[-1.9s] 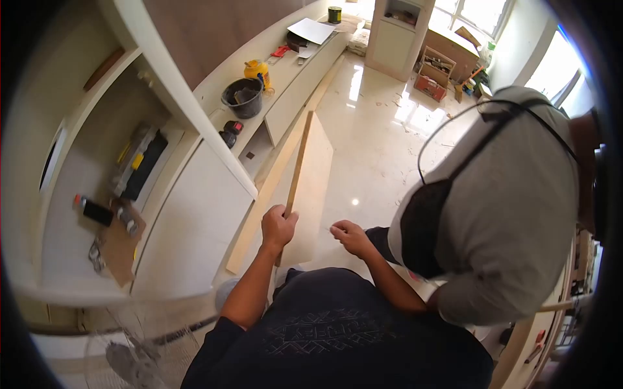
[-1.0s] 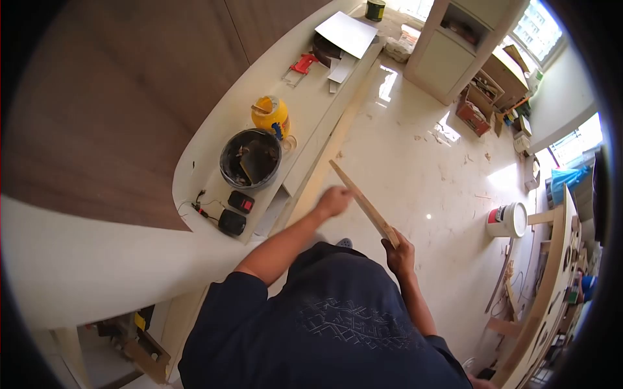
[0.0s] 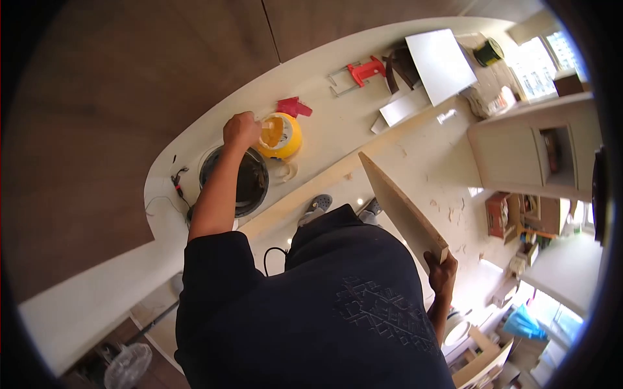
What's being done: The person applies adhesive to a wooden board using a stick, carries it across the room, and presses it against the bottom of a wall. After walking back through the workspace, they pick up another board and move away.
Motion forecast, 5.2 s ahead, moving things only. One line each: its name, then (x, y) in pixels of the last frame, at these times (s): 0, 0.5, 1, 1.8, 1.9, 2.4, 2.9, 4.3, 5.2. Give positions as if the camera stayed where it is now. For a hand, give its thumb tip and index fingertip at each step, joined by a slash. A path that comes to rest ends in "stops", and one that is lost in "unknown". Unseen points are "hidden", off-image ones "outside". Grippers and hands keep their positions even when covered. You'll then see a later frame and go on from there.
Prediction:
light wooden board: (403, 214) (414, 173) (407, 167) (409, 135) (405, 128) (394, 133) (390, 136) (400, 136) (389, 136)
wooden glue stick: (265, 125) (281, 139) (262, 145) (288, 160) (305, 159) (345, 164) (324, 152) (395, 147) (368, 144)
left hand: (260, 122)/(251, 124) (272, 140)/(267, 142) (257, 145)/(252, 150) (278, 185)/(282, 182) (291, 189)/(294, 183) (331, 187)/(327, 180) (314, 163)/(313, 161) (373, 170)/(367, 167) (345, 166)/(339, 161)
right hand: (429, 255)/(433, 248) (456, 200)/(455, 186) (455, 193)/(457, 184) (457, 151)/(453, 139) (457, 146)/(451, 135) (442, 141)/(435, 128) (437, 146)/(429, 130) stops

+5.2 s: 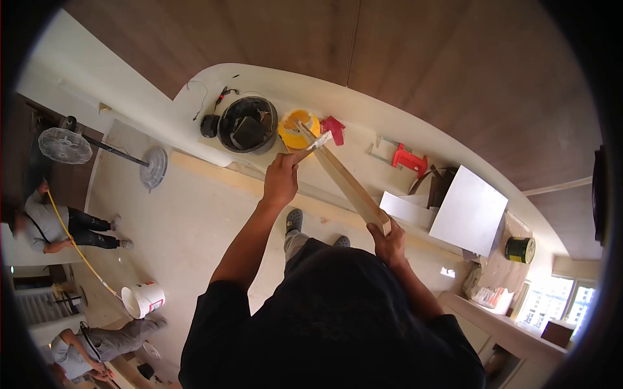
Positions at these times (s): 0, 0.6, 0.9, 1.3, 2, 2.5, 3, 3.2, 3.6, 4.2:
wooden glue stick: (308, 151) (285, 124) (280, 125) (292, 134) (324, 182) (308, 151) (318, 165) (324, 184) (310, 173) (312, 174)
left hand: (295, 166)/(294, 157) (275, 136)/(274, 130) (272, 136)/(272, 136) (280, 146)/(283, 150) (313, 205)/(312, 198) (293, 162)/(296, 163) (310, 188)/(310, 181) (316, 204)/(313, 194) (303, 186)/(302, 176) (301, 183)/(303, 181)

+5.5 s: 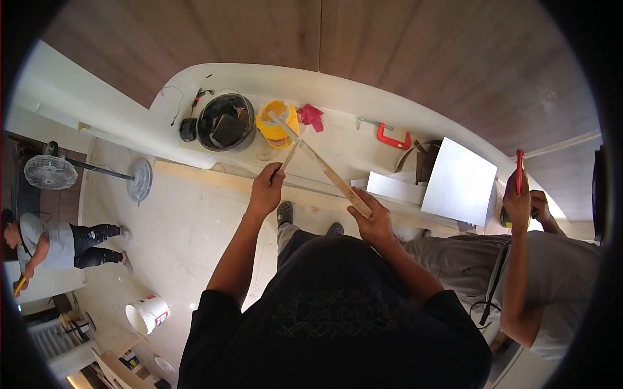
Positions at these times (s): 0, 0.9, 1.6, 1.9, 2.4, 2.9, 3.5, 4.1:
wooden glue stick: (287, 159) (325, 209) (318, 215) (322, 210) (316, 183) (333, 202) (333, 208) (311, 191)
left hand: (282, 174)/(281, 168) (312, 233)/(309, 221) (305, 238)/(301, 224) (306, 235)/(304, 221) (303, 209)/(307, 203) (314, 228)/(316, 220) (315, 233)/(316, 223) (299, 219)/(305, 209)

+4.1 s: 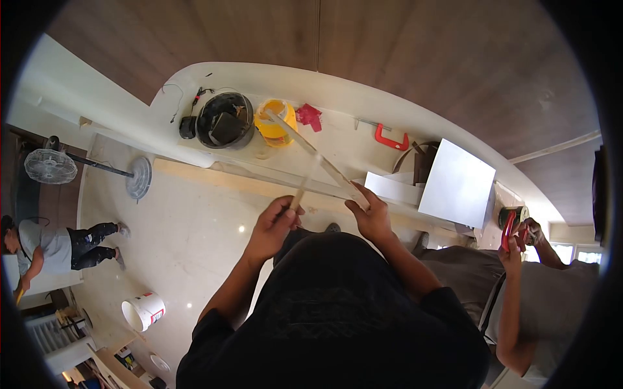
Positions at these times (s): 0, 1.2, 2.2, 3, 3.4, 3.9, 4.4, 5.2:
light wooden board: (316, 157) (336, 199) (352, 211) (349, 199) (343, 178) (356, 175) (381, 192) (390, 196)
wooden glue stick: (305, 185) hidden hidden (259, 105) (243, 107) (304, 128) (348, 129) (359, 132)
left hand: (293, 213)/(299, 203) (266, 103)/(267, 104) (266, 116)/(271, 113) (245, 102)/(242, 106) (229, 109)/(233, 114) (285, 143)/(291, 141) (330, 143)/(334, 139) (339, 149)/(340, 144)
right hand: (350, 203)/(354, 183) (347, 245)/(360, 242) (343, 254)/(357, 252) (360, 242)/(368, 239) (371, 228)/(376, 221) (396, 231)/(397, 221) (418, 258)/(421, 245) (427, 261)/(428, 248)

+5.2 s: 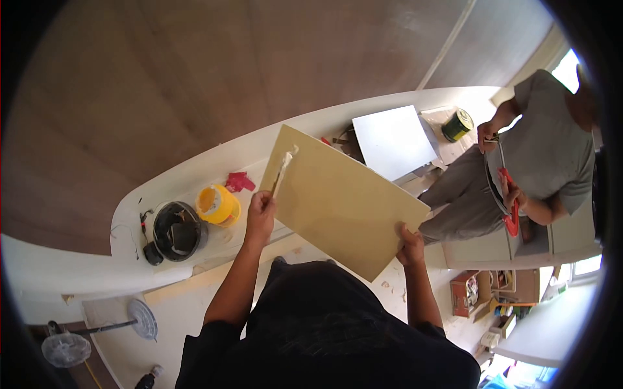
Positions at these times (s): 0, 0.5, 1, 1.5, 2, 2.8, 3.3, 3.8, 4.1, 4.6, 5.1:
light wooden board: (339, 202) (333, 201) (328, 206) (314, 214) (309, 215) (293, 202) (304, 209) (311, 206) (313, 203) (317, 202) (313, 211)
wooden glue stick: (280, 175) (326, 190) (280, 191) (191, 211) (187, 209) (179, 206) (294, 204) (325, 206) (315, 207) (310, 226) (319, 206)
left hand: (275, 199)/(273, 194) (315, 209)/(313, 202) (275, 210)/(271, 204) (186, 216)/(186, 218) (210, 199)/(211, 197) (171, 212)/(173, 216) (277, 221)/(281, 220) (311, 220)/(308, 216) (297, 218)/(297, 218) (292, 238)/(292, 237) (304, 214)/(301, 207)
right hand: (404, 225)/(398, 214) (402, 219)/(394, 210) (397, 221)/(390, 212) (376, 224)/(373, 216) (362, 232)/(362, 227) (339, 208)/(336, 201) (338, 203)/(332, 202) (351, 203)/(342, 202) (358, 199)/(347, 200) (369, 193)/(357, 194) (364, 200)/(351, 204)

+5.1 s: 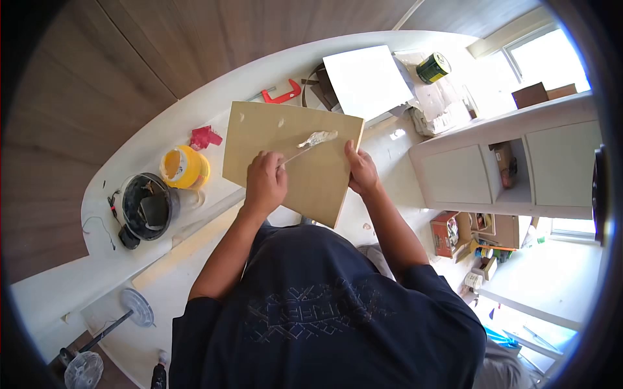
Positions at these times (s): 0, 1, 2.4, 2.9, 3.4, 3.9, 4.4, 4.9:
wooden glue stick: (300, 153) (292, 198) (231, 185) (224, 176) (225, 177) (216, 179) (240, 155) (267, 177)
left hand: (284, 163)/(279, 155) (274, 210)/(272, 203) (226, 206)/(221, 202) (223, 197)/(222, 196) (227, 197)/(223, 196) (213, 200)/(211, 197) (237, 180)/(239, 175) (255, 198)/(260, 197)
right hand: (350, 142)/(334, 147) (364, 133)/(342, 135) (374, 140)/(352, 136) (376, 138)/(350, 134) (377, 138)/(352, 133) (377, 140)/(352, 134) stops

